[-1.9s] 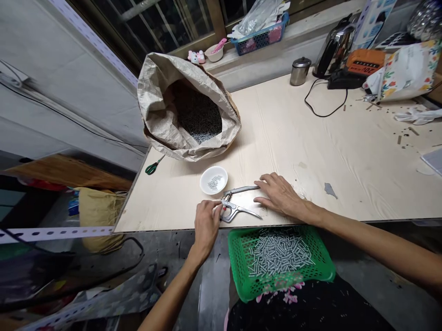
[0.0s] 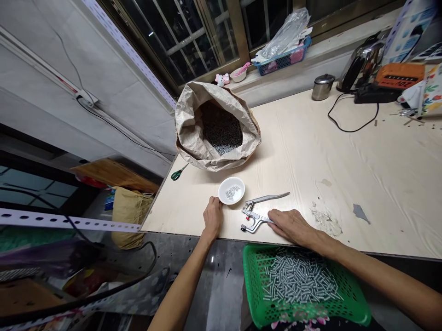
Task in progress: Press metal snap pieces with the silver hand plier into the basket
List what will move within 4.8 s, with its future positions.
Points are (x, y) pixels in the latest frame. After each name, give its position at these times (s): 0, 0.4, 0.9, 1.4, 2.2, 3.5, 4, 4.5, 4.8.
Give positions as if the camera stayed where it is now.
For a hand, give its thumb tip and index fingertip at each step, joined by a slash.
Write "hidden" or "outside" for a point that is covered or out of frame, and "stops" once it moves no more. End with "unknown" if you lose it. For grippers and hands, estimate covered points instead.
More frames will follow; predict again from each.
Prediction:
left hand: (219, 203)/(221, 204) (237, 216)/(238, 213) (237, 189)/(239, 190) (236, 188)/(240, 191) (245, 219)/(243, 222) (253, 231)/(243, 234) (254, 231)/(244, 235) (253, 231)/(244, 234) (256, 226)/(252, 224)
right hand: (272, 222)/(273, 224) (271, 222)/(272, 223) (271, 222)/(272, 222) (271, 222)/(272, 222) (275, 220)/(273, 224) (270, 212)/(270, 209) (265, 197)/(267, 193) (278, 226)/(267, 200) (278, 223)/(267, 203)

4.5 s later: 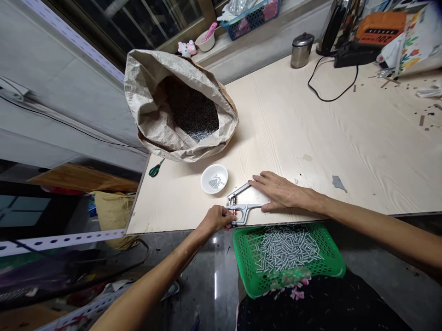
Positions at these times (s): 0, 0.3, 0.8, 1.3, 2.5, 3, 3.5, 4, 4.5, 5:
silver hand plier: (242, 203) (244, 203) (258, 195) (241, 203) (239, 198) (241, 195) (241, 195) (243, 199) stops
left hand: (239, 217)/(231, 222) (242, 212)/(238, 211) (259, 201)/(257, 194) (235, 207)/(234, 201) (232, 211)/(231, 215) (236, 220)/(239, 220) (219, 181)/(221, 187) (232, 209)/(231, 211) (238, 207)/(235, 211) (240, 213)/(234, 216)
right hand: (263, 209)/(250, 185) (262, 206)/(250, 188) (264, 198)/(264, 197) (262, 195)/(256, 185) (254, 197)/(257, 199) (256, 198)/(259, 200) (255, 196)/(259, 199) (261, 201)/(263, 208) stops

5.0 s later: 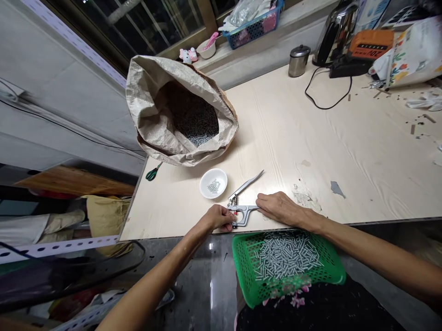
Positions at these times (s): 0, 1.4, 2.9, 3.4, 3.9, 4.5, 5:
silver hand plier: (243, 205) (244, 210) hidden hidden (253, 209) (245, 208) (247, 201)
right hand: (260, 207)/(262, 210) (264, 215)/(256, 195) unknown

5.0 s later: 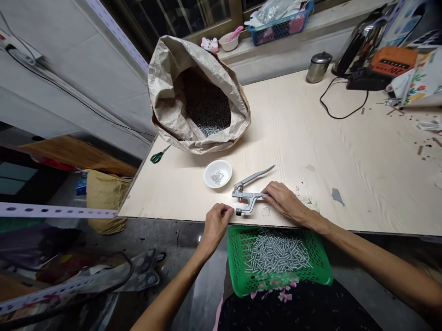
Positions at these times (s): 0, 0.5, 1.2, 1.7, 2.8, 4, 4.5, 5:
silver hand plier: (249, 194) (261, 189) (257, 194) (255, 194) (256, 197) (260, 197) (271, 196) (251, 202)
left hand: (231, 210)/(233, 213) (259, 229)/(260, 220) (256, 219)/(264, 205) (218, 175)/(220, 179) (252, 207)/(247, 214) (259, 205)/(257, 197) (271, 199)/(268, 198) (283, 220)/(283, 210)
right hand: (264, 197)/(263, 198) (274, 193)/(274, 194) (269, 169)/(270, 174) (265, 196)/(264, 195) (266, 197)/(269, 201) (274, 205)/(270, 192) (275, 197)/(277, 200) (276, 181)/(275, 183)

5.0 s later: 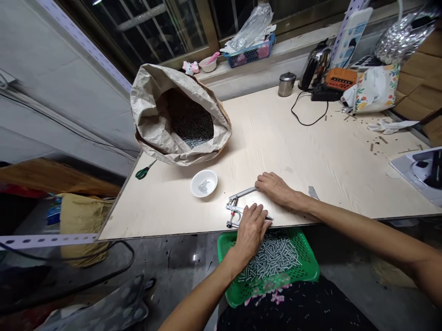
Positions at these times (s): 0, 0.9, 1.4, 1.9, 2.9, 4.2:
left hand: (268, 221)/(268, 211) (223, 216)/(227, 217) (234, 224)/(234, 219) (227, 228)/(229, 225) (208, 202)/(212, 200) (204, 179)/(207, 177)
right hand: (259, 185)/(259, 187) (255, 209)/(251, 209) unknown

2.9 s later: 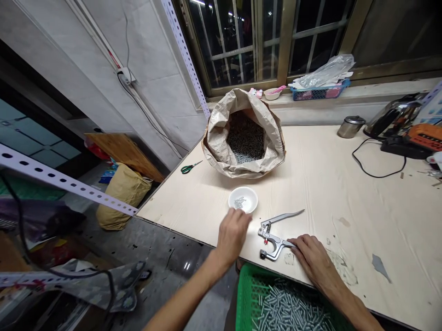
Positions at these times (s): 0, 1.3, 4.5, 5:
left hand: (249, 221)/(252, 220) (248, 195)/(250, 193) unknown

